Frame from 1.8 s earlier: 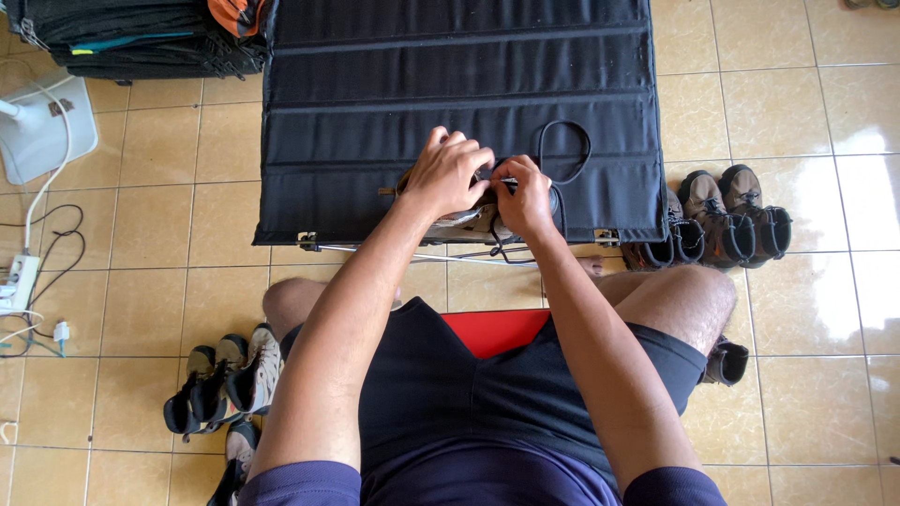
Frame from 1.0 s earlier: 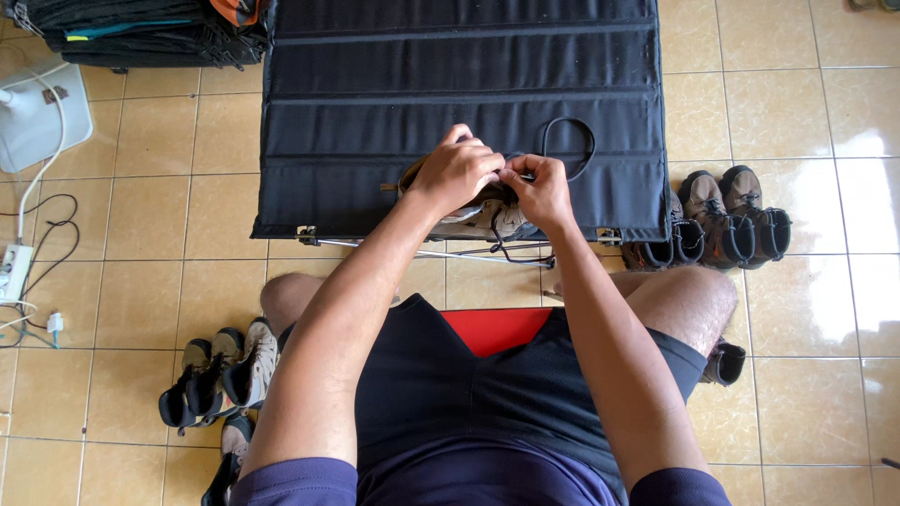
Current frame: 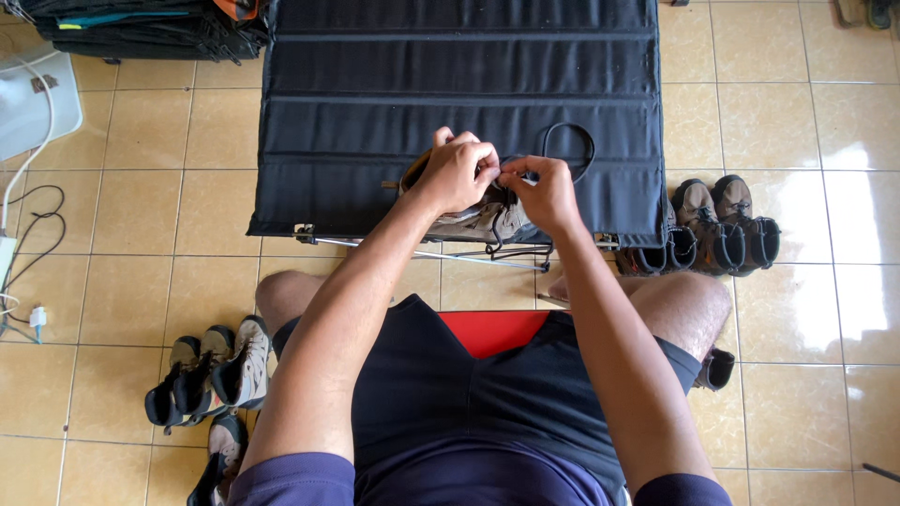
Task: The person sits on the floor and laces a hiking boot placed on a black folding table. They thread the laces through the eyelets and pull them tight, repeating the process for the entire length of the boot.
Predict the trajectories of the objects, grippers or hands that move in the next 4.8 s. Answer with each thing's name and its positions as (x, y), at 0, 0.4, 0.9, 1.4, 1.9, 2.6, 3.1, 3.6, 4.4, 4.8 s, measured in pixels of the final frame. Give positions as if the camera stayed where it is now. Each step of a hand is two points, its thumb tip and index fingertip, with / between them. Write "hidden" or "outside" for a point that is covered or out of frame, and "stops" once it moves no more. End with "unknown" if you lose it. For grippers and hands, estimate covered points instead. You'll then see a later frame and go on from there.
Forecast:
left hand: (495, 171)/(488, 172) (498, 169)/(490, 174) (498, 172)/(495, 176) (499, 172)/(499, 177) (503, 173)/(505, 177) (491, 178)/(486, 171) (473, 180)/(482, 171) stops
right hand: (502, 176)/(501, 171) (503, 175)/(502, 170) (502, 179)/(503, 170) (501, 177)/(504, 173) (503, 178)/(505, 172) (509, 174)/(506, 173) (494, 181)/(494, 178) (494, 183)/(493, 179) (491, 189)/(490, 173) (487, 189)/(487, 180)

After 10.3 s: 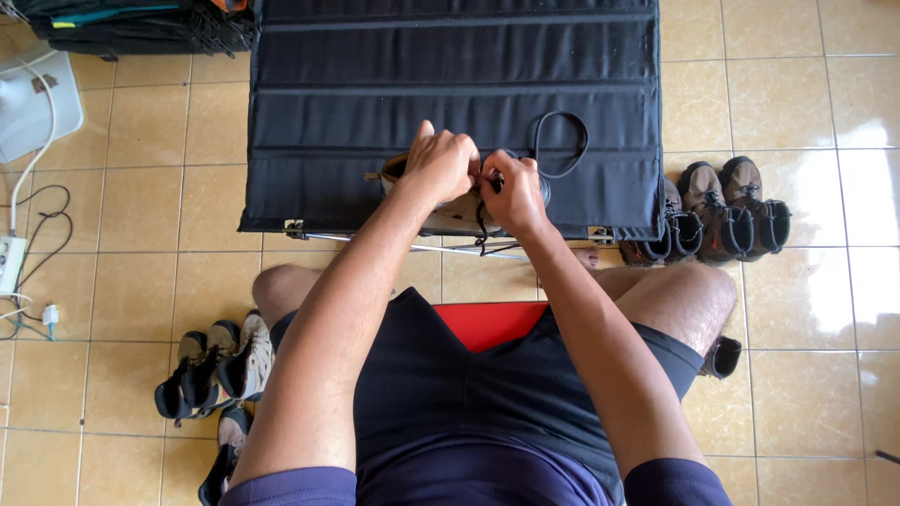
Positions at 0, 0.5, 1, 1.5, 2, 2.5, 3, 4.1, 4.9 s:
tan hiking boot: (458, 211) (456, 210) (454, 208) (459, 207) (457, 209) (456, 208) (447, 202) (464, 190) (463, 190)
black shoelace: (492, 183) (490, 181) (486, 182) (490, 174) (493, 177) (491, 175) (482, 177) (492, 154) (495, 159)
left hand: (473, 181)/(472, 172) (467, 176)/(475, 175) (461, 162)/(468, 169) (462, 170)/(469, 177) (464, 172)/(470, 174) (464, 169)/(471, 175) (458, 157)/(464, 156) (474, 151)/(474, 152) (471, 151)/(477, 153)
right hand: (482, 186)/(484, 175) (477, 183)/(481, 176) (475, 180)/(470, 168) (481, 173)/(476, 167) (489, 174)/(481, 164) (480, 176)/(479, 168) (474, 169)/(469, 161) (483, 156)/(487, 133) (484, 158)/(484, 156)

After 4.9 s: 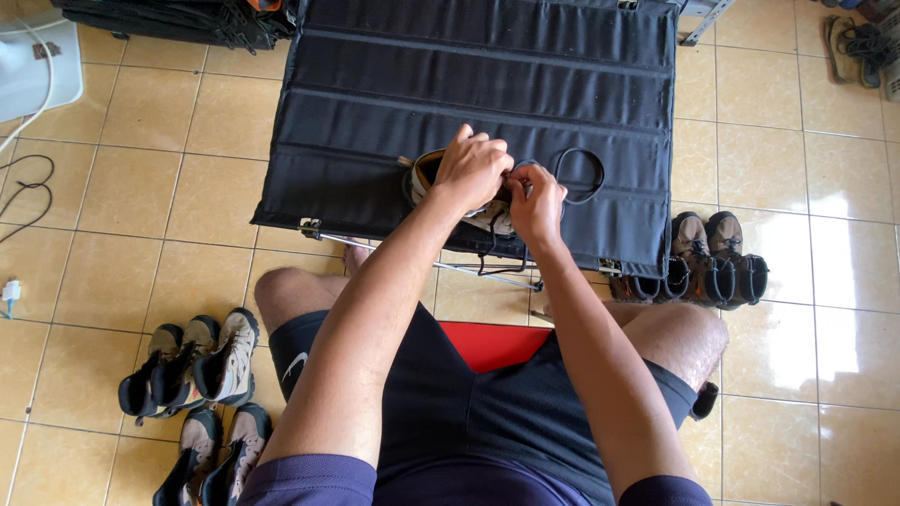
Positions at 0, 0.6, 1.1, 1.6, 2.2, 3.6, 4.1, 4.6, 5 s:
left hand: (497, 174)/(502, 176) (497, 173)/(503, 175) (496, 178)/(503, 177) (496, 180)/(502, 174) (507, 183)/(510, 170) (516, 167)/(521, 149) (511, 159)/(500, 169) stops
right hand: (508, 182)/(509, 180) (510, 184)/(510, 178) (512, 181)/(510, 176) (508, 181)/(513, 176) (518, 179)/(516, 170) (521, 161)/(516, 167) (513, 167)/(512, 164) stops

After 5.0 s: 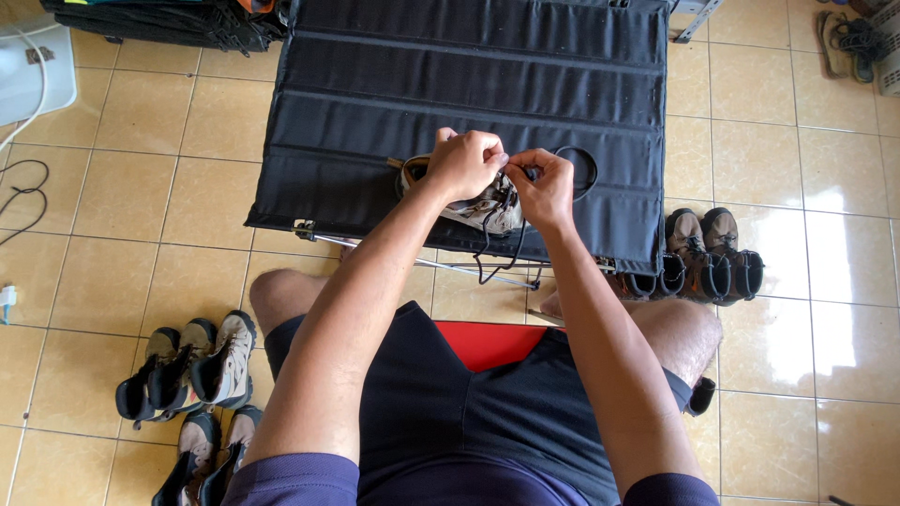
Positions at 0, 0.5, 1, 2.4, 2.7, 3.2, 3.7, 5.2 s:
black shoelace: (508, 174) (505, 172) (505, 171) (515, 185) (515, 186) (514, 187) (523, 183) (510, 186)
left hand: (503, 157)/(498, 170) (500, 153)/(498, 163) (499, 155)/(501, 163) (478, 180)/(475, 173) (483, 185)/(478, 172) (483, 185)/(477, 172) (492, 169)/(499, 172) (491, 177)/(488, 174)
right hand: (505, 167)/(506, 162) (501, 164)/(503, 160) (502, 165)/(505, 155) (505, 181)/(504, 181) (506, 183)/(502, 182) (502, 188)/(497, 184) (511, 181)/(510, 178) (500, 182)/(499, 181)

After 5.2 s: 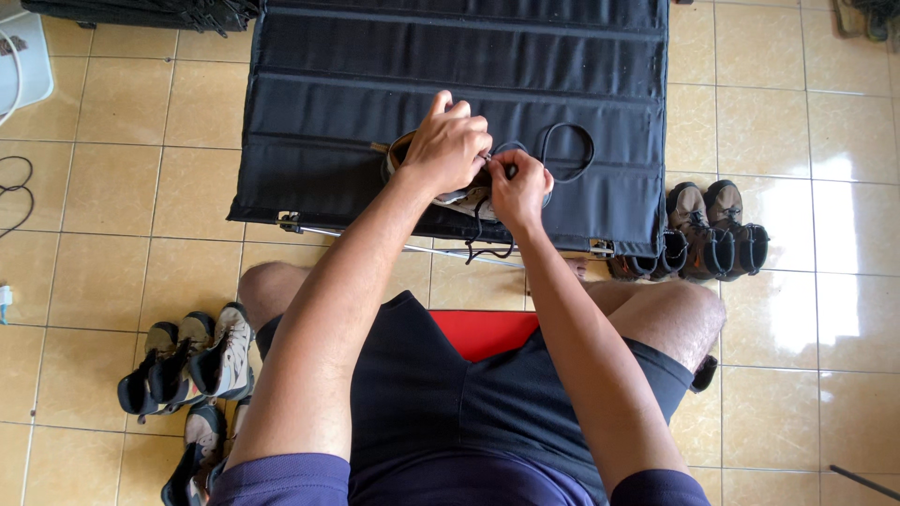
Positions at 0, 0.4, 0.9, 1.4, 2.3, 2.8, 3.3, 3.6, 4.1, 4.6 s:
black shoelace: (502, 169) (497, 168) (499, 170) (502, 168) (505, 166) (520, 164) (525, 166) (513, 166) (505, 173) (515, 170)
left hand: (481, 160)/(477, 157) (478, 158)/(479, 155) (482, 153)/(479, 154) (481, 152)/(480, 153) (481, 152)/(477, 152) (506, 162)/(512, 141) (501, 140)/(488, 150) (502, 142)/(483, 153) (514, 137)/(489, 161) (510, 159)/(510, 152)
right hand: (491, 165)/(490, 163) (488, 163)/(489, 159) (490, 167)/(489, 166) (491, 159)/(493, 158) (499, 161)/(494, 165) (510, 147)/(510, 147) (583, 173)/(589, 158) (558, 164)/(540, 146) (498, 156)/(497, 150) (510, 149)/(509, 158)

